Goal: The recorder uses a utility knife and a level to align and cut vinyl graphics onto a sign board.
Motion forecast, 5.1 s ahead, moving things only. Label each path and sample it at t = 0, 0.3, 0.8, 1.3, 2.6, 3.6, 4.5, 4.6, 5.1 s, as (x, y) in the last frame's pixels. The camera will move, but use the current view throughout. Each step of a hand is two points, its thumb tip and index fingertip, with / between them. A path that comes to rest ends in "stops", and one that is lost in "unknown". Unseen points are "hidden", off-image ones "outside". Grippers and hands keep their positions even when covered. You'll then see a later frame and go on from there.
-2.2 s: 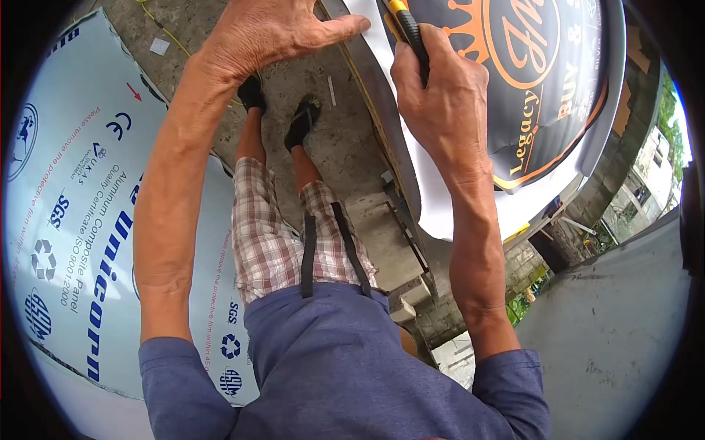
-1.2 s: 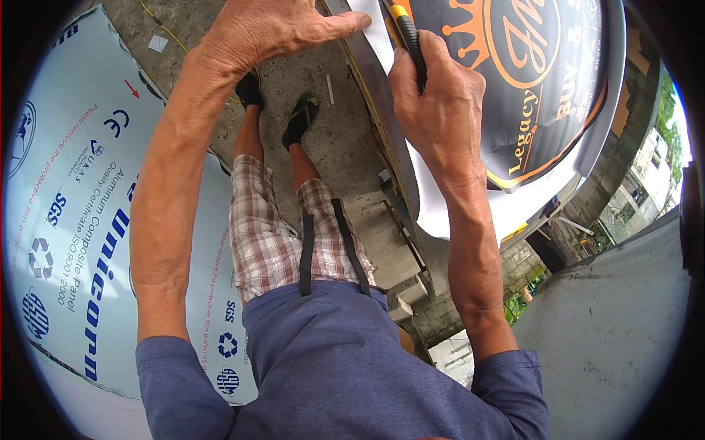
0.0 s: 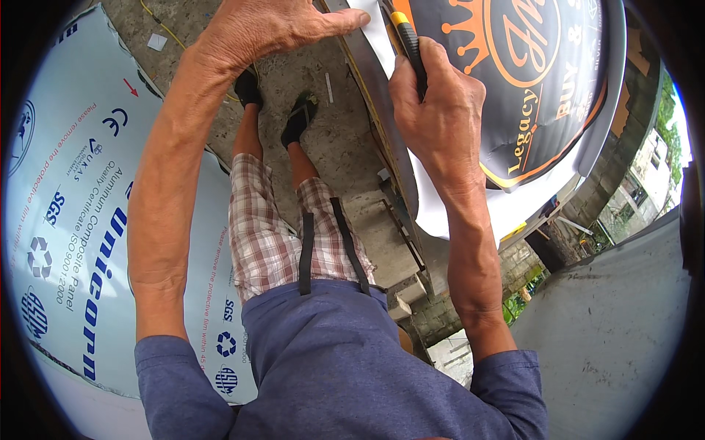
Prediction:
yellow and black utility knives: (407, 40) (406, 41) (414, 39) (391, 37) (386, 39) (388, 48) stops
left hand: (354, 12)/outside (353, 13)/outside (350, 13)/outside (342, 35)/outside unknown
right hand: (404, 63)/(416, 68) (403, 67)/(415, 70) (418, 63)/(427, 71) (385, 58)/(401, 64) (386, 63)/(398, 66) (389, 74)/(401, 76) (387, 76)/(401, 81) (387, 76)/(400, 79) (383, 73)/(390, 63)

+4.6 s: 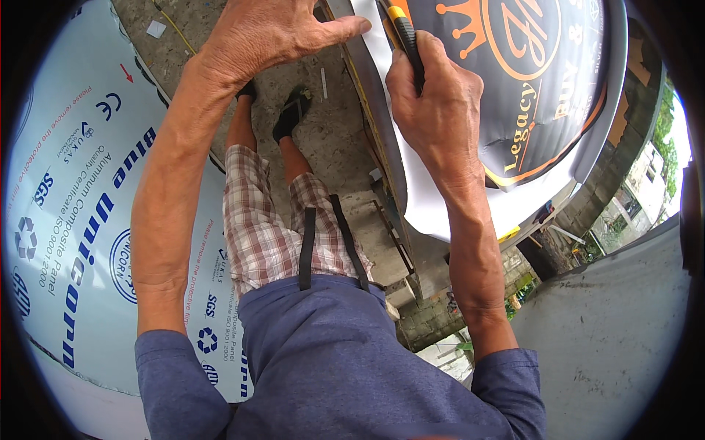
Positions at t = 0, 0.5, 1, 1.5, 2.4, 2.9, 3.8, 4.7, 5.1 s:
yellow and black utility knives: (403, 34) (403, 37) (403, 39) (403, 41) (407, 43) (409, 49) (431, 55) (331, 49) (333, 53)
right hand: (402, 60)/(415, 65) (398, 58)/(406, 49) (397, 60)/(402, 51) (399, 63)/(409, 64) (405, 68)/(417, 73) (406, 70)/(412, 64) (439, 74)/(443, 81) (331, 74)/(348, 79) (332, 79)/(349, 84)

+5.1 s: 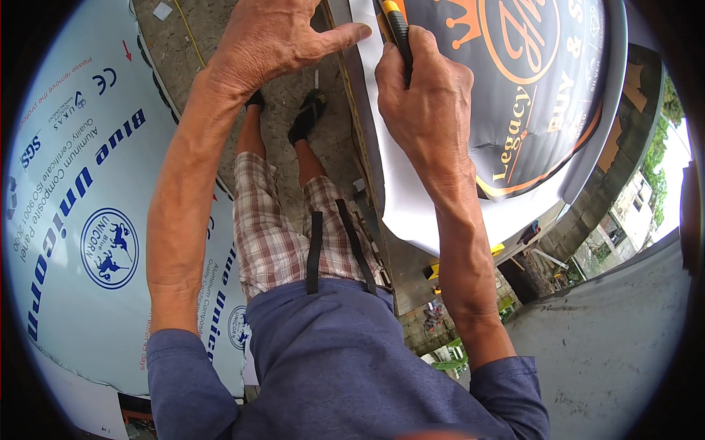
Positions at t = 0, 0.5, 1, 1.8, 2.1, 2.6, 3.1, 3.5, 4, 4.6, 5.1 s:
yellow and black utility knives: (397, 27) (399, 29) (402, 37) (403, 43) (406, 44) (403, 49) (403, 53) (406, 56) (405, 59) (407, 63) (413, 63)
right hand: (390, 53)/(405, 62) (393, 53)/(406, 63) (396, 57)/(410, 70) (399, 66)/(412, 78) (402, 65)/(415, 79) (399, 71)/(412, 83) (399, 75)/(414, 87) (401, 77)/(416, 88) (401, 80)/(415, 90) (404, 87)/(417, 94) (412, 87)/(424, 94)

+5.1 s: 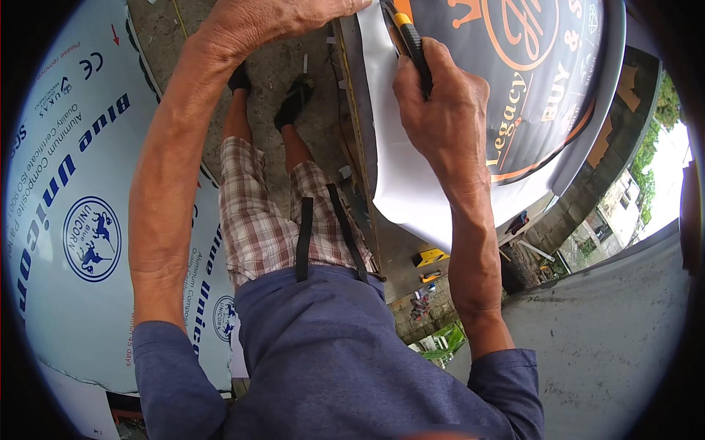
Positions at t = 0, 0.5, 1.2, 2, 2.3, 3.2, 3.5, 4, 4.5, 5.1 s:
yellow and black utility knives: (410, 40) (406, 37) (409, 40) (412, 40) (410, 41) (417, 34) (419, 36) (424, 37) (426, 36) (481, 68)
right hand: (409, 64)/(421, 71) (405, 63)/(417, 69) (406, 65)/(420, 73) (411, 67)/(424, 73) (408, 65)/(420, 73) (417, 62)/(432, 70) (417, 67)/(431, 73) (423, 67)/(434, 70) (425, 66)/(436, 65) (477, 79)/(470, 61)

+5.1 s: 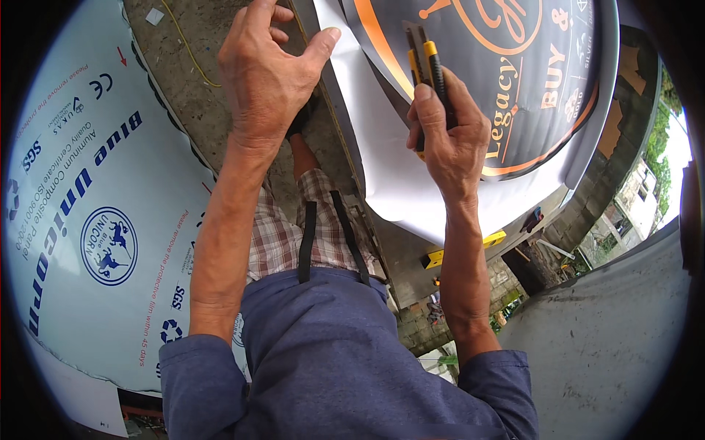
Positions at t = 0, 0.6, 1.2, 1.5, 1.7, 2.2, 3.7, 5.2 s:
yellow and black utility knives: (427, 77) (371, 53) (372, 53) (370, 51) (368, 51) (370, 54) (373, 56) (375, 70)
left hand: (337, 37)/outside (333, 30)/outside (333, 28)/outside (335, 25)/(297, 4) (335, 26)/(298, 4) (334, 23)/outside stops
right hand: (420, 88)/(420, 72) (372, 80)/(383, 73) (371, 79)/(381, 62) (368, 78)/(381, 61) (370, 78)/(381, 68) (371, 83)/(382, 73) (376, 85)/(389, 82) (378, 97)/(387, 90)

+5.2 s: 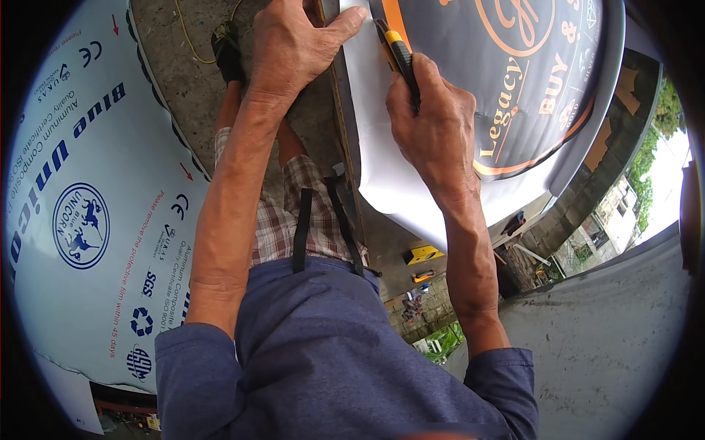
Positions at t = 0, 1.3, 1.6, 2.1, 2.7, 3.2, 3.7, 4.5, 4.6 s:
yellow and black utility knives: (399, 55) (452, 189) (454, 192) (436, 197) (436, 190) (444, 206) (416, 154) outside outside
left hand: (364, 6)/outside outside outside unknown
right hand: (399, 82)/(407, 76) (457, 194)/(455, 177) (456, 196)/(449, 185) (442, 193)/(437, 189) (439, 185)/(434, 184) (447, 205)/(443, 198) (423, 151)/(416, 144) outside outside

